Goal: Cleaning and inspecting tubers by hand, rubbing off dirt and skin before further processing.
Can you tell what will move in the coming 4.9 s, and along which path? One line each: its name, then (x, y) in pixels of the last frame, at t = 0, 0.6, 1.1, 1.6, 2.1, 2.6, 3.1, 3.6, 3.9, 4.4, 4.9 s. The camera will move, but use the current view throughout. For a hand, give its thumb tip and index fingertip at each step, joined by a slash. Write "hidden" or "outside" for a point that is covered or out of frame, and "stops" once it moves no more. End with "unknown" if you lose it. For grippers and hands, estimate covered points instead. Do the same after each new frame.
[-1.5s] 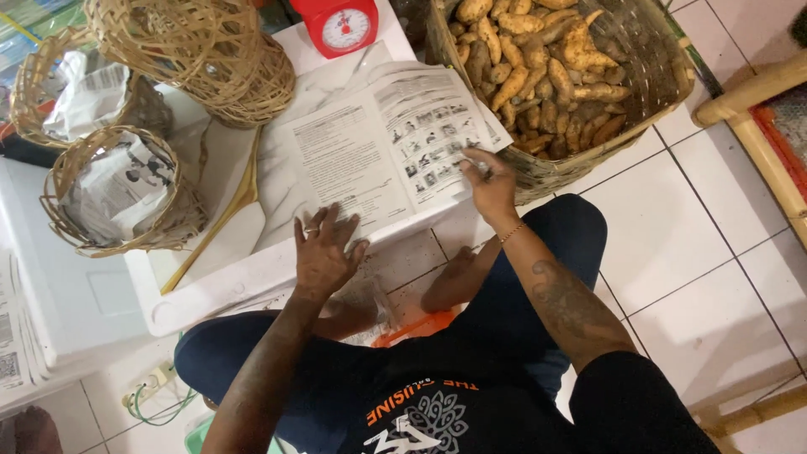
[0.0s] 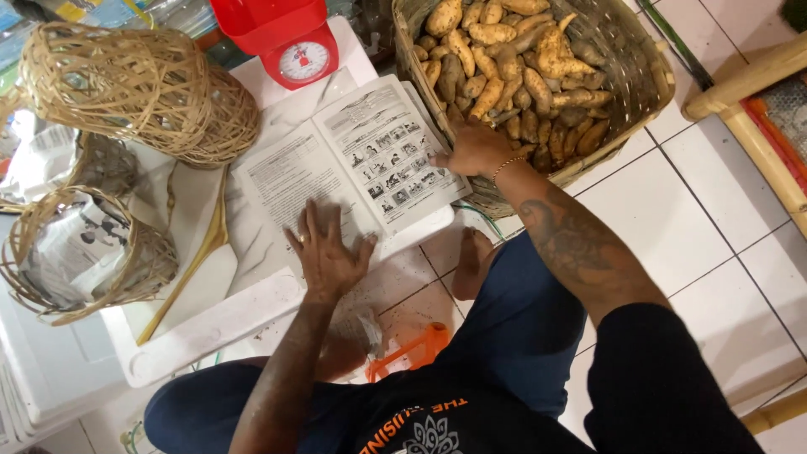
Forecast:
open printed paper booklet: (348, 172) (343, 174) (322, 187) (315, 190) stops
long curved sweet potato: hidden hidden hidden hidden hidden hidden hidden (501, 70) (402, 83) (372, 159) (353, 150)
left hand: (370, 236)/(338, 204) (457, 184)/(436, 142) (429, 201)/(397, 161) (439, 235)/(418, 187) (445, 238)/(422, 186) (445, 235)/(421, 188) (443, 241)/(419, 189) (423, 244)/(397, 188) (404, 201)/(365, 146) (386, 204)/(393, 185) (361, 194)/(359, 179)
right hand: (430, 162)/(451, 118) (428, 101)/(444, 94) (447, 87)/(452, 86) (604, 38)/(608, 40) (543, 112)/(543, 113) (534, 87)/(527, 97) (529, 68)/(535, 73) (512, 15)/(543, 17) (406, 41)/(389, 48) (374, 79)/(362, 128) (327, 114)/(331, 108)

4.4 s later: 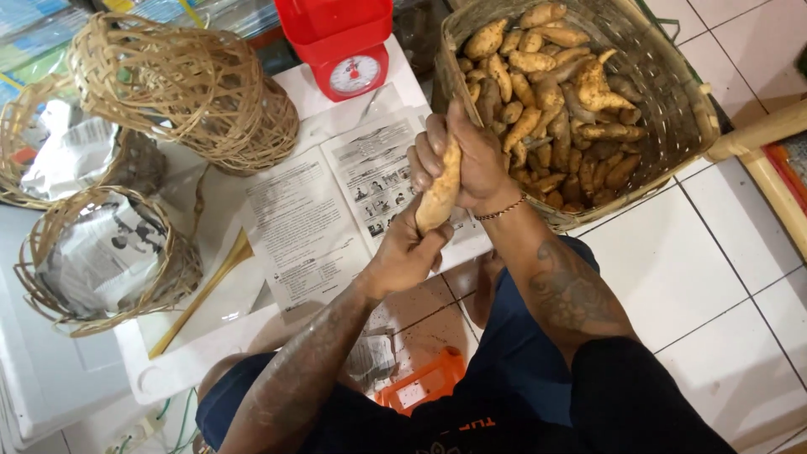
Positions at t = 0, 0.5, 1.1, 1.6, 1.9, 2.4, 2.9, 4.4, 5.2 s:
long curved sweet potato: (443, 184) (417, 173) (399, 170) (408, 185) (406, 180) (402, 180) (398, 192) (413, 196) (416, 207)
left hand: (449, 231)/(456, 211) (419, 217)/(416, 201) (411, 205)/(402, 186) (425, 222)/(426, 211) (420, 211)/(417, 194) (423, 218)/(419, 202) (416, 237)/(411, 213) (421, 218)/(420, 212) (419, 227)/(430, 250)
right hand: (459, 104)/(439, 153) (399, 135)/(403, 129) (383, 141)/(385, 114) (400, 144)/(391, 127) (395, 145)/(390, 139) (384, 163)/(384, 148) (397, 158)/(392, 165) (429, 134)/(407, 172) (430, 149)/(407, 186)

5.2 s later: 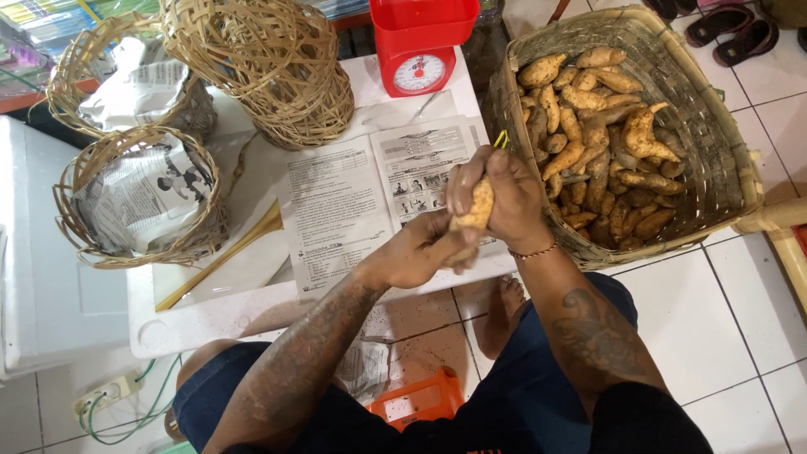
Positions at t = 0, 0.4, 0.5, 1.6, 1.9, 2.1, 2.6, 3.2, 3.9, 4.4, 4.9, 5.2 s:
long curved sweet potato: (477, 207) (471, 213) (466, 203) (448, 180) (455, 196) (451, 184) (437, 177) (452, 171) (454, 190) (421, 160) (411, 179) (412, 160)
left hand: (478, 226)/(479, 253) (472, 224)/(486, 242) (447, 197)/(468, 232) (450, 228)/(440, 205) (459, 242)/(448, 214) (457, 235)/(447, 216) (450, 234)/(448, 212) (449, 193)/(447, 200) (448, 218)/(440, 191) (446, 189)/(415, 121) (387, 140)/(438, 159) (417, 169)/(398, 117)
right hand: (503, 152)/(470, 184) (507, 137)/(468, 156) (507, 136)/(463, 144) (423, 175)/(450, 138) (488, 141)/(446, 162) (429, 176)/(446, 148) (415, 196)/(438, 130) (462, 160)/(444, 148) (485, 152)/(465, 168) (424, 211)/(424, 172) (395, 242)/(390, 226) (411, 210)/(405, 185)

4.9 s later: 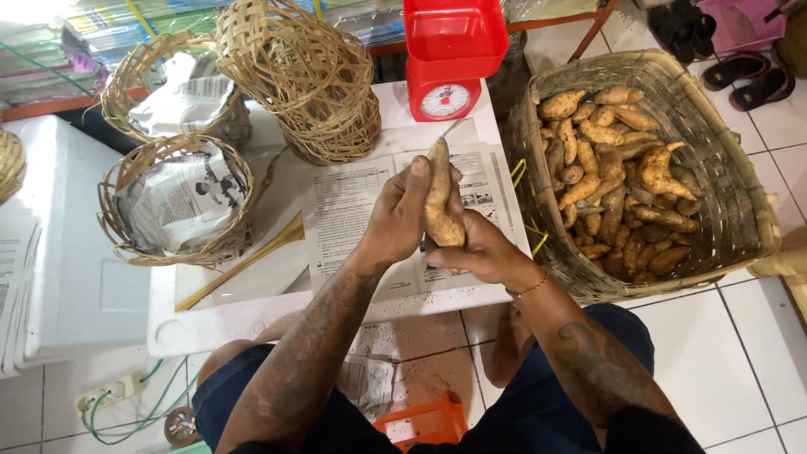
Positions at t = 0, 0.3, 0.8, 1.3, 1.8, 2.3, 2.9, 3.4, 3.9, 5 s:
long curved sweet potato: (439, 197) (440, 179) (448, 186) (447, 193) (440, 189) (441, 200) (424, 204) (414, 217) (417, 222) (430, 216)
left hand: (421, 159)/(466, 180) (446, 188)/(430, 138) (454, 189)/(450, 133) (463, 199)/(448, 163) (457, 188)/(437, 155) (411, 164)/(442, 163) (392, 149)/(412, 153) (408, 143)/(419, 154) (410, 146)/(424, 156) (426, 169)/(451, 172)
right hand: (418, 256)/(415, 240) (434, 227)/(430, 203) (439, 241)/(429, 214) (433, 229)/(442, 195) (434, 238)/(446, 187) (421, 244)/(424, 191) (418, 234)/(434, 193) (426, 248)/(405, 235) (427, 246)/(403, 236) (438, 219)/(417, 215)

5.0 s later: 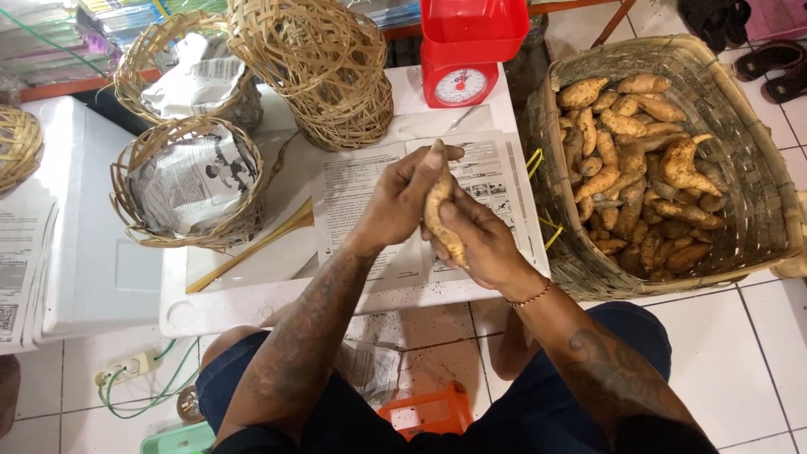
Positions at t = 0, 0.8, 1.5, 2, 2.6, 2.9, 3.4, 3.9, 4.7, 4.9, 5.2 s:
long curved sweet potato: (439, 206) (434, 219) (431, 223) (433, 222) (435, 222) (434, 223) (441, 225) stops
left hand: (436, 156)/(462, 160) (431, 156)/(451, 187) (434, 160)/(451, 192) (437, 168)/(451, 200) (440, 186)/(457, 185) (435, 184)/(454, 178) (452, 200)/(464, 180) (444, 196)/(459, 179) stops
right hand: (448, 208)/(426, 204) (433, 218)/(417, 217) (439, 226)/(422, 213) (436, 230)/(432, 223) (447, 228)/(426, 214) (445, 241)/(422, 208) (455, 235)/(430, 203) (457, 232)/(426, 181) (455, 242)/(432, 192) (455, 226)/(432, 187) (455, 232)/(432, 191)

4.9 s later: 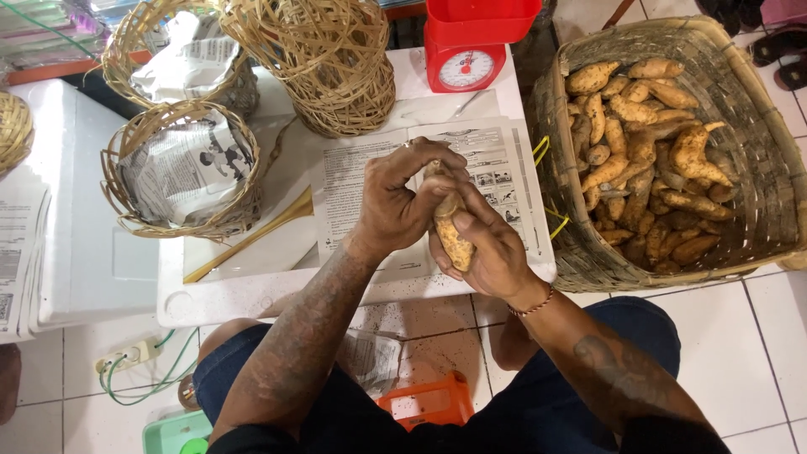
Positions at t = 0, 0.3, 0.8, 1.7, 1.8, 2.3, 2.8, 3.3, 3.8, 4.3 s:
long curved sweet potato: (449, 217) (451, 218) (454, 215) (455, 213) (454, 211) (455, 210) (458, 212) (460, 207) (463, 206) (466, 202)
left hand: (455, 184)/(461, 165) (452, 187)/(463, 167) (447, 188)/(464, 167) (435, 176)/(466, 162) (431, 164)/(466, 154) (432, 166)/(468, 155) (432, 161)/(471, 156) (420, 150)/(464, 148) (423, 148)/(466, 143) (450, 157)/(470, 135)
right hand: (460, 219)/(437, 178) (460, 225)/(436, 181) (462, 230)/(442, 171) (469, 230)/(450, 173) (466, 229)/(448, 173) (475, 213)/(454, 173) (478, 214)/(457, 179) (475, 220)/(451, 169) (475, 215)/(451, 167) (495, 193)/(456, 166)

